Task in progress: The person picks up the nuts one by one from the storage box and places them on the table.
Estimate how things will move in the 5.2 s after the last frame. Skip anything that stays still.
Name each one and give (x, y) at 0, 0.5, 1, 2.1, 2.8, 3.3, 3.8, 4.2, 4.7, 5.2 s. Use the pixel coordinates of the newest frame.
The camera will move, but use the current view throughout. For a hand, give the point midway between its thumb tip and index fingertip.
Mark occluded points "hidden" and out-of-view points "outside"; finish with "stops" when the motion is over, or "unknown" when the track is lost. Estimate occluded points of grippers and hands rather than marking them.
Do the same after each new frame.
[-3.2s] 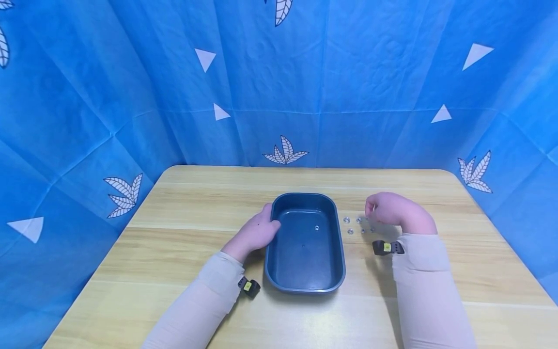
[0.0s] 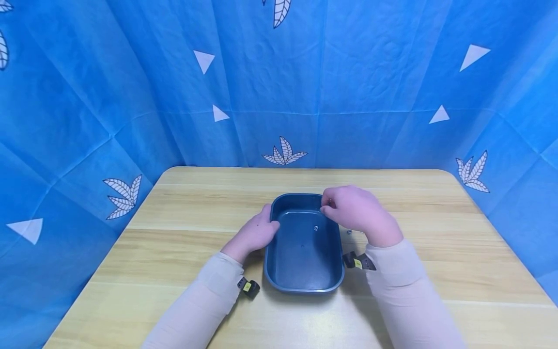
right hand: (320, 210) (311, 210) (301, 211) (309, 234) (308, 235) (308, 238) (307, 237) (304, 233) (312, 221) (332, 207)

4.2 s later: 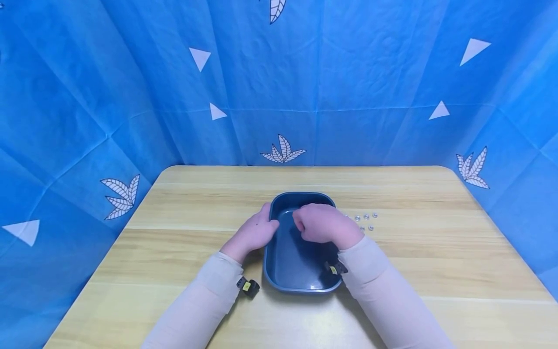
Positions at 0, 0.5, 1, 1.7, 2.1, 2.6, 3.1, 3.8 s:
right hand: (302, 232) (311, 219) (331, 206) (355, 205) (370, 208) (381, 221) (380, 227) (379, 227)

